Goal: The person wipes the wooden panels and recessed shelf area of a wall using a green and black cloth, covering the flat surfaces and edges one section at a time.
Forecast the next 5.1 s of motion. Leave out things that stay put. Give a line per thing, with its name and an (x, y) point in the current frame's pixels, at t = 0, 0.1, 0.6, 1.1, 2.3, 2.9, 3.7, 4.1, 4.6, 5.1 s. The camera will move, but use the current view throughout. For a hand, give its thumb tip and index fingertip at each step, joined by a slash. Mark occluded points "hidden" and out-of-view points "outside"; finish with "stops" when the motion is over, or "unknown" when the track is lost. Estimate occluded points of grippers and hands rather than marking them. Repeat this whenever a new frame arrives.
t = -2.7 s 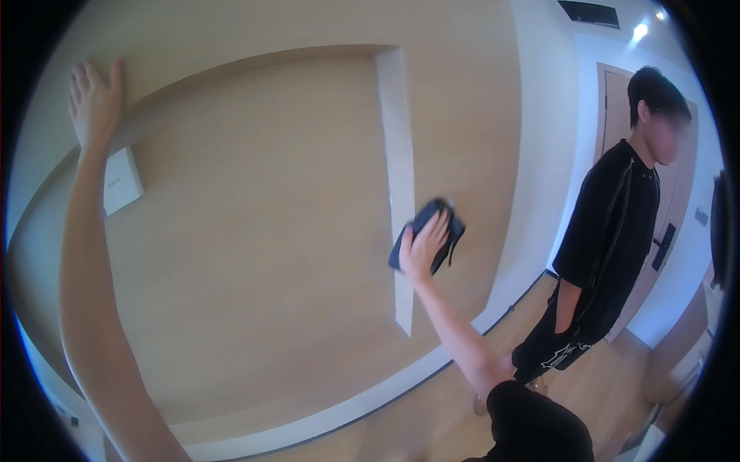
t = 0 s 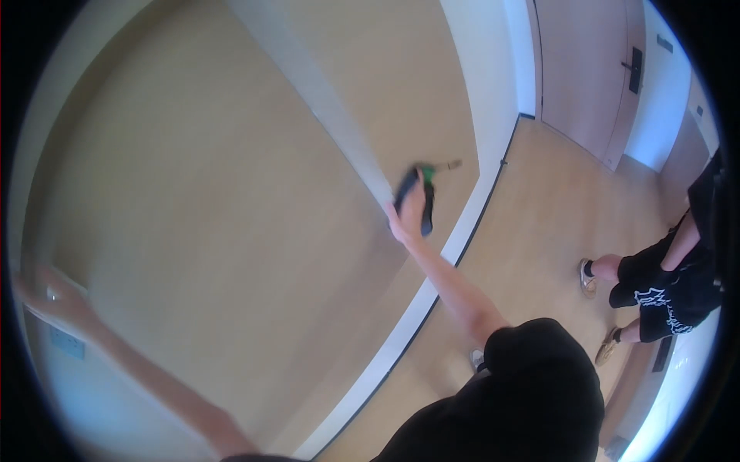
green and black cloth: (415, 200) (398, 153) (352, 161) (440, 306) hidden (419, 307) (76, 280) (270, 219) (300, 175) (333, 193)
right hand: (384, 204)/(411, 176) (365, 165)/(386, 131) (303, 146)/(316, 96) (446, 284)/(451, 279) unknown

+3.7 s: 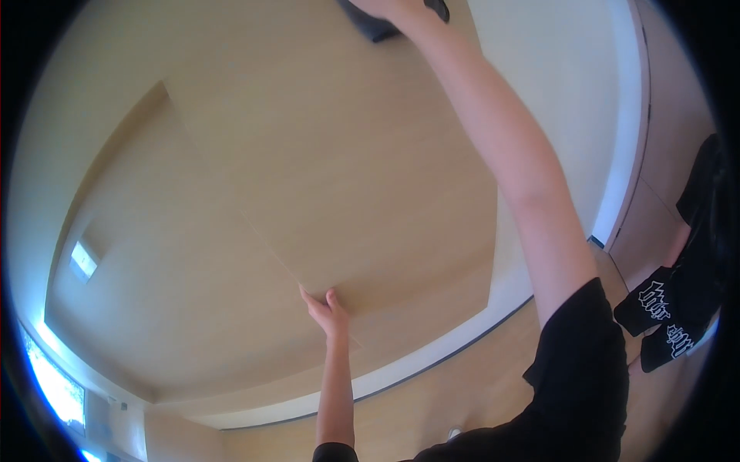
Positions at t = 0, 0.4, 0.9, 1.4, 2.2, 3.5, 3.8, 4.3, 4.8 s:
green and black cloth: (387, 16) (517, 169) (526, 160) (525, 191) (522, 229) (523, 287) (524, 261) (510, 294) (535, 230)
left hand: (330, 286)/(302, 279) (388, 226)/(361, 219) (438, 190)/(417, 183) (460, 226)/(440, 223) (476, 212)/(455, 213) (513, 227)/(495, 223) (510, 226)/(492, 221) (516, 228)/(496, 224) (500, 261)/(496, 247)
right hand: outside (518, 151)/(531, 147) (521, 145)/(533, 143) unknown

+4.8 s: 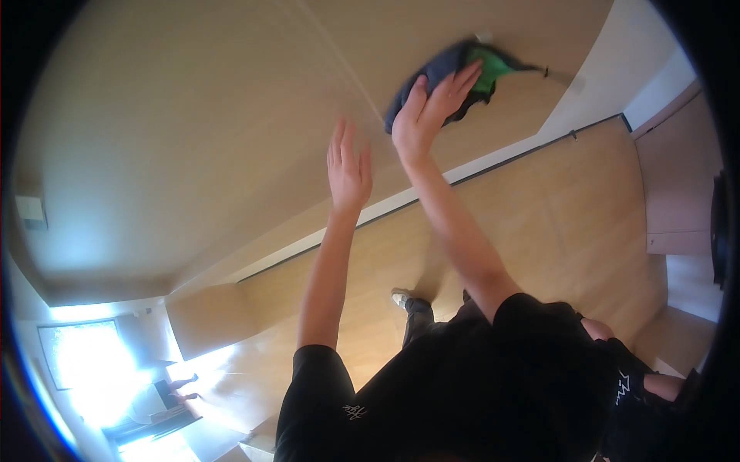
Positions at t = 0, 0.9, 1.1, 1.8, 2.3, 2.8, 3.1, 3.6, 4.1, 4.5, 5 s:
green and black cloth: (449, 83) (391, 167) (423, 178) (370, 195) (414, 208) (483, 215) (483, 230) (489, 205) (418, 231) (501, 197) (461, 228)
left hand: (368, 149)/(352, 123) (337, 200)/(323, 180) (341, 202)/(328, 180) (325, 216)/(311, 194) (354, 217)/(345, 196) (403, 245)/(404, 220) (355, 270)/(337, 253) (331, 261)/(316, 243) (331, 257)/(315, 238) (335, 254)/(319, 233) (330, 262)/(317, 240)
right hand: (439, 83)/(473, 74) (398, 154)/(412, 155) (441, 165)/(435, 159) (385, 185)/(391, 187) (428, 192)/(419, 187) (500, 209)/(497, 204) (476, 223)/(492, 220) (470, 195)/(485, 191) (400, 236)/(417, 218) (478, 196)/(497, 184) (481, 217)/(472, 210)

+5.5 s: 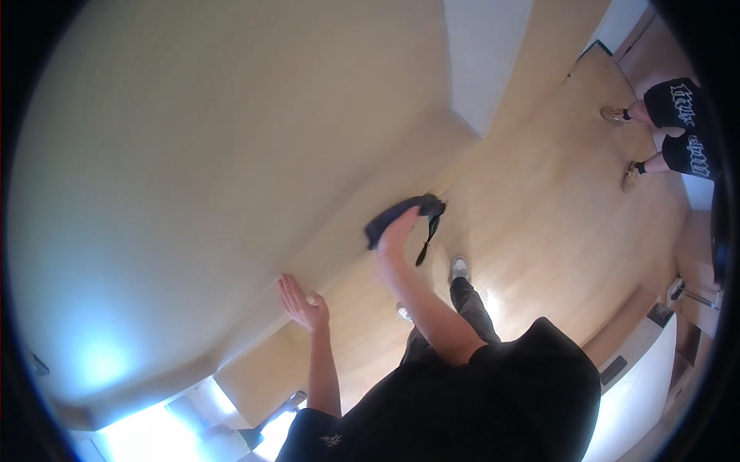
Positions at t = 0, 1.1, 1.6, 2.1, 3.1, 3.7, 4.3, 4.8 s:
green and black cloth: (404, 219) (375, 240) (368, 237) (330, 261) (329, 261) (323, 270) (350, 265) (318, 284)
left hand: (312, 292)/(287, 277) (285, 305)/(264, 300) (281, 302)/(262, 296) (272, 308)/(256, 299) (275, 308)/(260, 300) (274, 311)/(257, 303) (278, 310)/(267, 303) (276, 320)/(262, 311)
right hand: (418, 204)/(414, 197) (381, 221)/(370, 211) (379, 214)/(365, 204) (343, 248)/(333, 240) (335, 254)/(341, 245) (324, 260)/(325, 249) (351, 246)/(344, 236) (320, 263)/(313, 260)

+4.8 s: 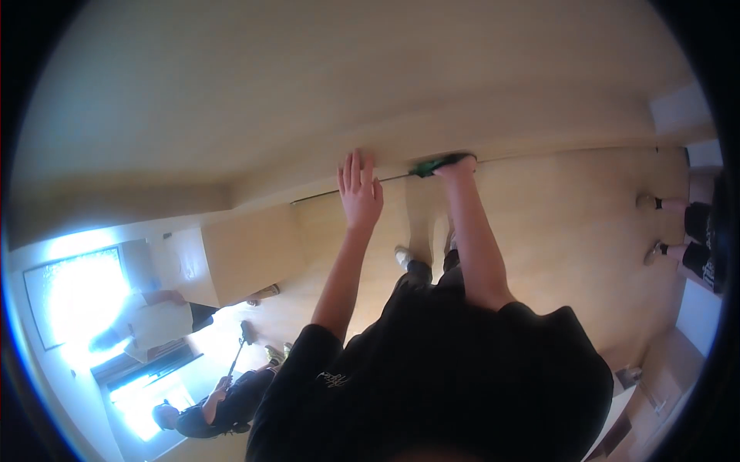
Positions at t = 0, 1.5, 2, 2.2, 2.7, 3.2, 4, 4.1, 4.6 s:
green and black cloth: (442, 165) (397, 177) (397, 180) (385, 180) (390, 182) (380, 169) (337, 173) (344, 172) (350, 186)
left hand: (375, 179)/(369, 155) (326, 176)/(322, 155) (319, 170)/(311, 151) (315, 170)/(306, 152) (313, 165)/(308, 152) (314, 177)/(305, 161) (287, 199)/(276, 177) (283, 190)/(272, 172) (279, 183)/(267, 170)
right hand: (467, 143)/(454, 135) (414, 159)/(404, 147) (415, 160)/(404, 149) (405, 161)/(395, 148) (407, 163)/(397, 155) (398, 155)/(388, 143) (353, 161)/(350, 153) (362, 163)/(360, 158) (371, 175)/(364, 161)

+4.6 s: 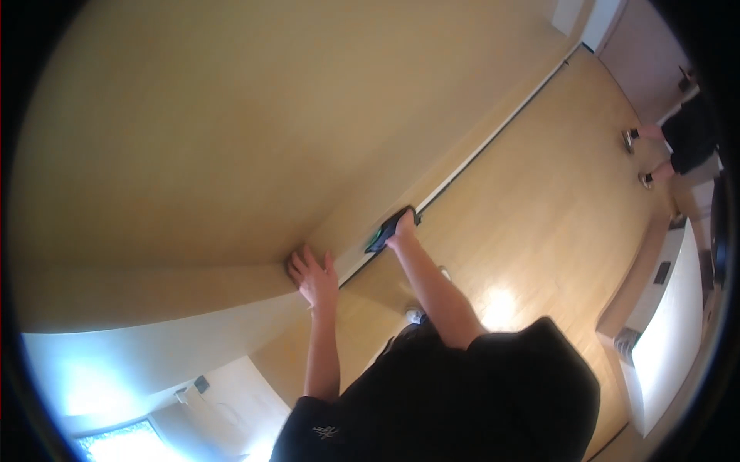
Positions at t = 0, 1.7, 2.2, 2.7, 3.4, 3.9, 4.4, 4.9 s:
green and black cloth: (391, 230) (347, 215) (353, 214) (338, 226) (305, 249) (141, 224) hidden (153, 254)
right hand: (406, 205)/(389, 200) (363, 188)/(354, 185) (358, 182)/(348, 183) (350, 203)/(343, 199) (306, 226)/(296, 227) (149, 244)/(130, 231) unknown

